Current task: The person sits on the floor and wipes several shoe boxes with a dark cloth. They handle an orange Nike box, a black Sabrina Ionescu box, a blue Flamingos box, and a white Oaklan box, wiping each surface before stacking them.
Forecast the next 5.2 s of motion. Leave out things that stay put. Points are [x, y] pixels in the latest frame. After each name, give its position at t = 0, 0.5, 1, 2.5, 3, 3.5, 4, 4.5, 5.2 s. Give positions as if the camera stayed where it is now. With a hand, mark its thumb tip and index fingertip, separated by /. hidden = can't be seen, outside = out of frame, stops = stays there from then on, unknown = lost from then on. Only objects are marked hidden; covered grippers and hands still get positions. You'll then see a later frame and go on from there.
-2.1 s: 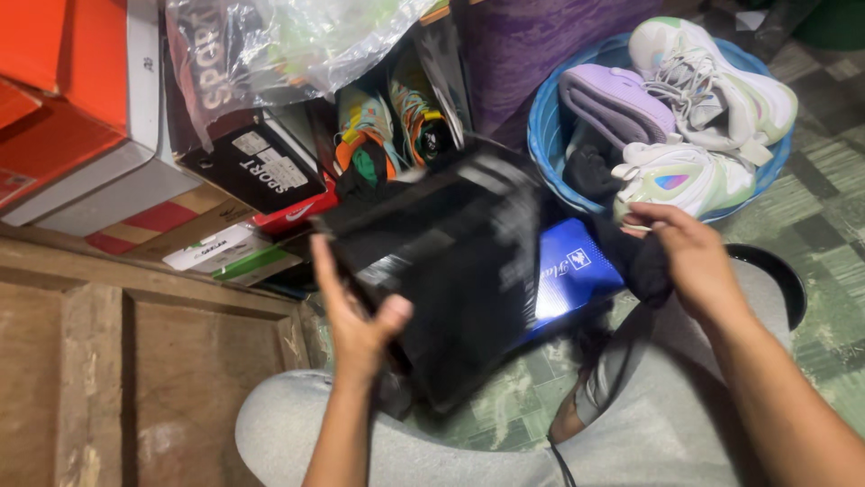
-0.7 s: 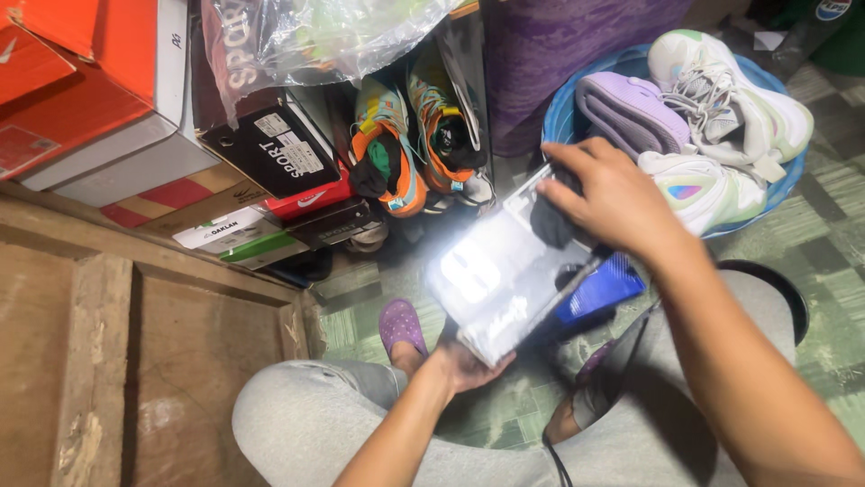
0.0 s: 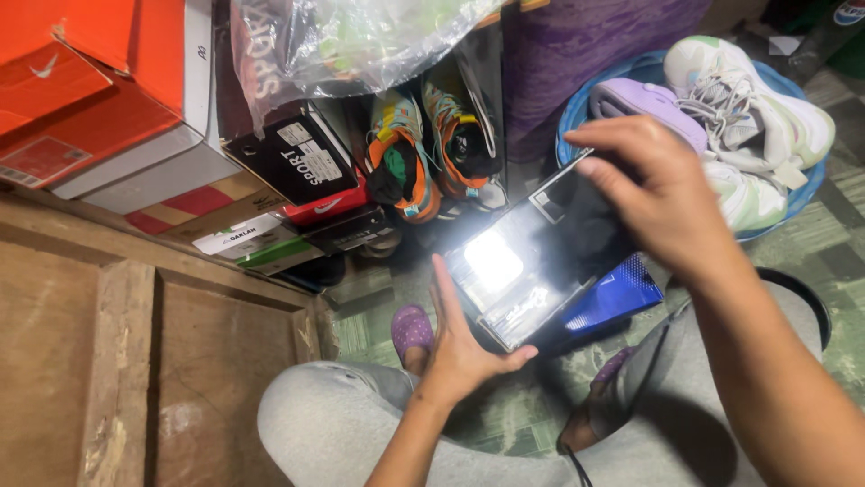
black Sabrina Ionescu shoe box: [534, 264] [569, 236] [492, 269] outside outside outside outside outside hidden
blue Flamingos shoe box: [615, 298] [615, 298] [615, 298] [615, 298] [615, 298] [615, 298] [615, 298] [615, 298] [559, 291]
dark wiping cloth: [595, 216] [480, 326] [678, 180] outside [185, 49] [159, 104] [161, 71] [225, 120] [528, 275]
left hand: [533, 356]/[425, 260] [529, 354]/[449, 259] [435, 325]/[378, 260] [14, 290]/outside [167, 164]/outside [92, 112]/outside [102, 47]/outside [123, 85]/[1, 78] [491, 302]/[463, 305]
right hand: [584, 177]/[578, 145] [494, 318]/[457, 276] [678, 164]/[667, 144] outside outside [24, 99]/outside [46, 23]/outside [214, 143]/[182, 55] [517, 294]/[515, 263]

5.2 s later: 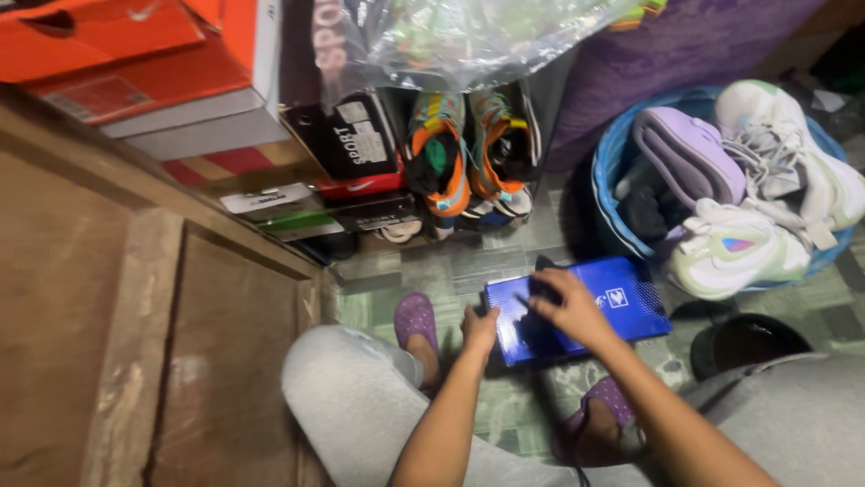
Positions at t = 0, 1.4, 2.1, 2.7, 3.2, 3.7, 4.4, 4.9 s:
blue Flamingos shoe box: [578, 311] [511, 255] [452, 272] [436, 268] [414, 288] [373, 271] [285, 244] [294, 256]
dark wiping cloth: [546, 288] [607, 252] [581, 305] [574, 315] [557, 312] [541, 312] [531, 299] [531, 299]
clear plastic bag: [480, 41] [480, 41] [480, 41] [480, 41] [480, 41] [480, 41] [480, 41] [478, 14]
left hand: [498, 307]/[467, 304] [428, 255]/[426, 257] [380, 283]/[392, 283] [371, 283]/[379, 287] [362, 333]/[378, 330] [309, 360]/[297, 327] [232, 378]/[264, 340] [246, 376]/[277, 337]
right hand: [532, 305]/[534, 274] [608, 266]/[609, 254] [591, 301]/[587, 292] [589, 309]/[577, 297] [567, 314]/[555, 298] [548, 310]/[535, 298] [515, 139]/[510, 125] outside/[470, 2]

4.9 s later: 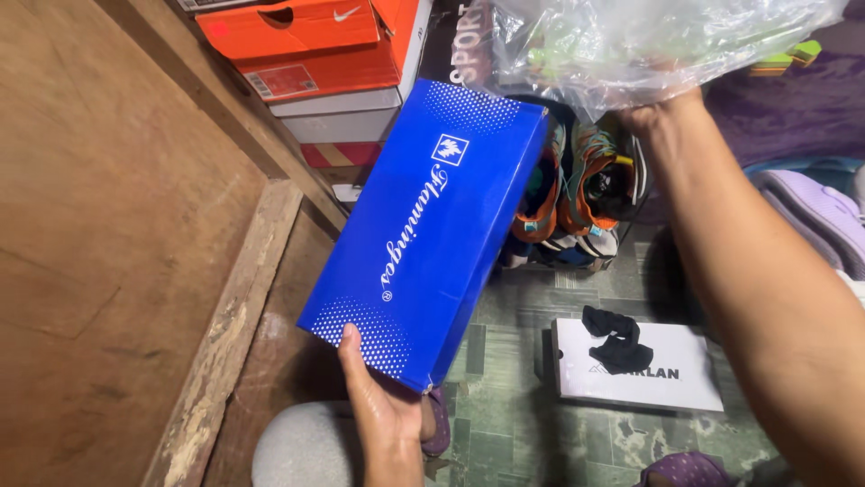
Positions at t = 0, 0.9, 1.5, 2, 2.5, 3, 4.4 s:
blue Flamingos shoe box: [424, 233] [410, 239] [432, 244] [469, 286] [479, 291] [482, 301] [552, 302]
dark wiping cloth: [616, 341] [616, 341] [616, 341] [610, 331] [599, 271] hidden [477, 376]
clear plastic bag: [649, 47] [670, 37] [653, 64] [612, 102] stops
left hand: [343, 331]/[369, 307] [340, 341]/[365, 315] [361, 343]/[377, 322] [396, 342]/[386, 326] [431, 319]/[386, 320] [431, 354]/[378, 329] [462, 339]/[435, 319]
right hand: [643, 39]/[617, 38] [700, 44]/[681, 45] [728, 73]/[697, 80] [610, 373]/[612, 335] [596, 294]/[597, 274] [516, 294]/[511, 258] [476, 382]/[473, 316]

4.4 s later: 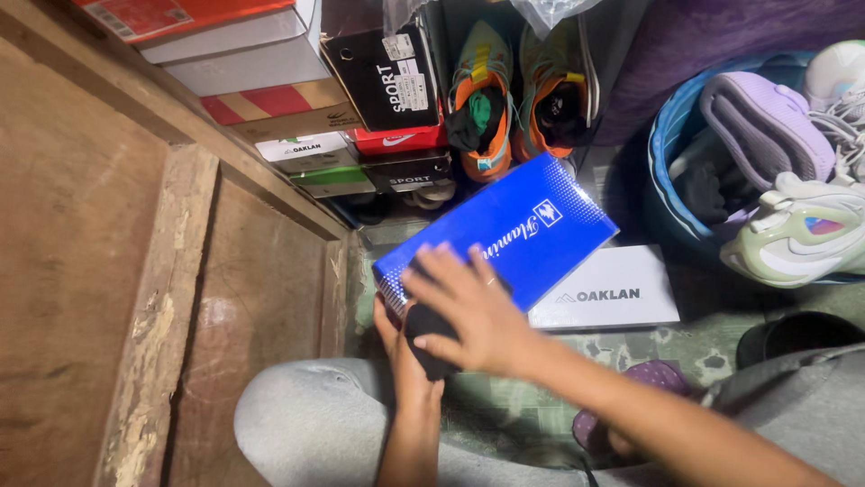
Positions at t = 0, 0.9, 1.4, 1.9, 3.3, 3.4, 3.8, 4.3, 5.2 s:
blue Flamingos shoe box: [500, 246] [541, 283] [523, 316] [536, 327] [484, 249] [430, 236] [310, 194] [338, 169] [361, 151]
dark wiping cloth: [430, 335] [477, 319] [617, 258] [659, 228] [643, 211] [622, 183] outside outside outside
clear plastic bag: [520, 12] [520, 12] [520, 12] [520, 12] [520, 12] [520, 12] outside outside outside
left hand: [411, 301]/[384, 285] [489, 351]/[441, 270] [480, 319]/[422, 265] [443, 305]/[471, 344] [347, 290]/[379, 283] [287, 300]/[325, 283] [194, 330]/[243, 292] [219, 308]/[263, 274] [239, 297]/[290, 264]
right hand: [429, 343]/[416, 275] [493, 306]/[468, 275] [620, 247]/[606, 231] [664, 216]/[662, 196] [639, 169]/[632, 174] [602, 129]/[593, 140] outside outside outside

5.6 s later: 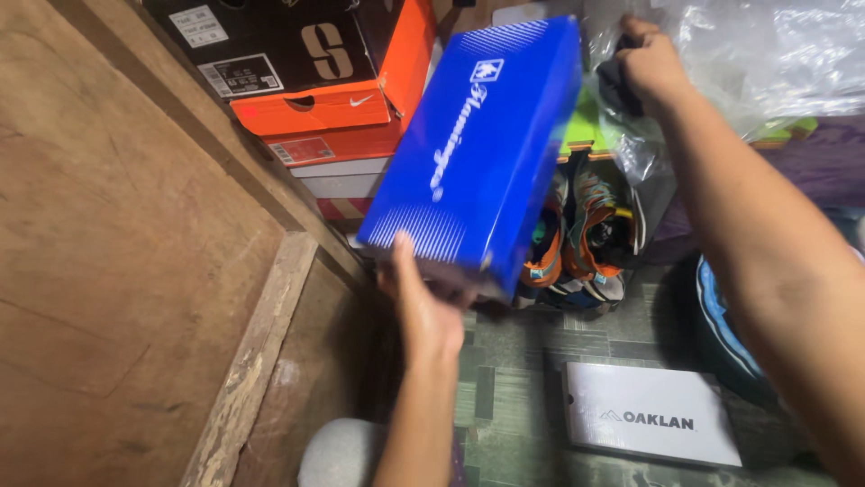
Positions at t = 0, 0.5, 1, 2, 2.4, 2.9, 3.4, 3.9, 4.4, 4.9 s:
blue Flamingos shoe box: [473, 156] [477, 89] [477, 72] [460, 142] stops
white Oaklan shoe box: [649, 414] [649, 414] [649, 414] [649, 414] [637, 379] [627, 374] [625, 326] [650, 358] [647, 407] [663, 446]
dark wiping cloth: [618, 81] [622, 85] [614, 90] [656, 422] [647, 410] [640, 411] [624, 364] [604, 349] [536, 372] [607, 379]
clear plastic bag: [730, 68] [752, 58] [752, 69] [652, 177] stops
left hand: [401, 243]/[388, 250] [454, 112]/[408, 185] [448, 85]/[406, 164] [538, 366]/[535, 364] [554, 400]/[543, 399] [559, 406]/[551, 413] [544, 357]/[505, 321] [521, 385]/[486, 338] [517, 427]/[468, 368] [525, 441]/[477, 369]
right hand: [619, 54]/[623, 17] [622, 59]/[626, 21] [617, 63]/[616, 11] [649, 390]/[669, 363] [666, 413]/[716, 400] [663, 408]/[679, 397] [651, 363]/[653, 351] [612, 349]/[655, 313] [525, 412]/[530, 361] [520, 407]/[516, 365]

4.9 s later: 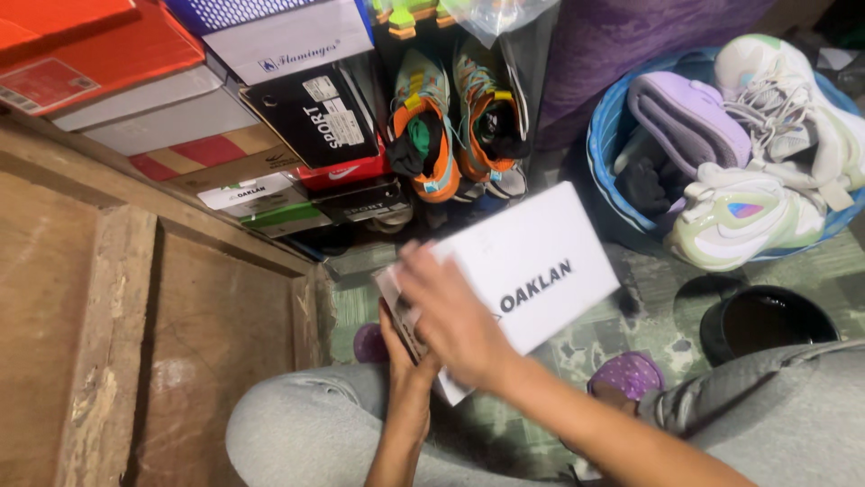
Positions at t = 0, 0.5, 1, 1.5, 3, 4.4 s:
white Oaklan shoe box: [500, 289] [433, 295] hidden [592, 381] [670, 354] [599, 266]
dark wiping cloth: [510, 261] [573, 248] [591, 236] [709, 300] hidden hidden
left hand: [441, 348]/[385, 297] [445, 368]/[362, 296] [430, 401]/[347, 302] [472, 416]/[360, 287] [491, 383]/[396, 277] [409, 255]/[387, 223]
right hand: [428, 318]/[412, 276] [577, 211]/[575, 187] [594, 198]/[578, 178] [717, 236]/[697, 207] [559, 239]/[540, 211] [638, 249]/[634, 207]

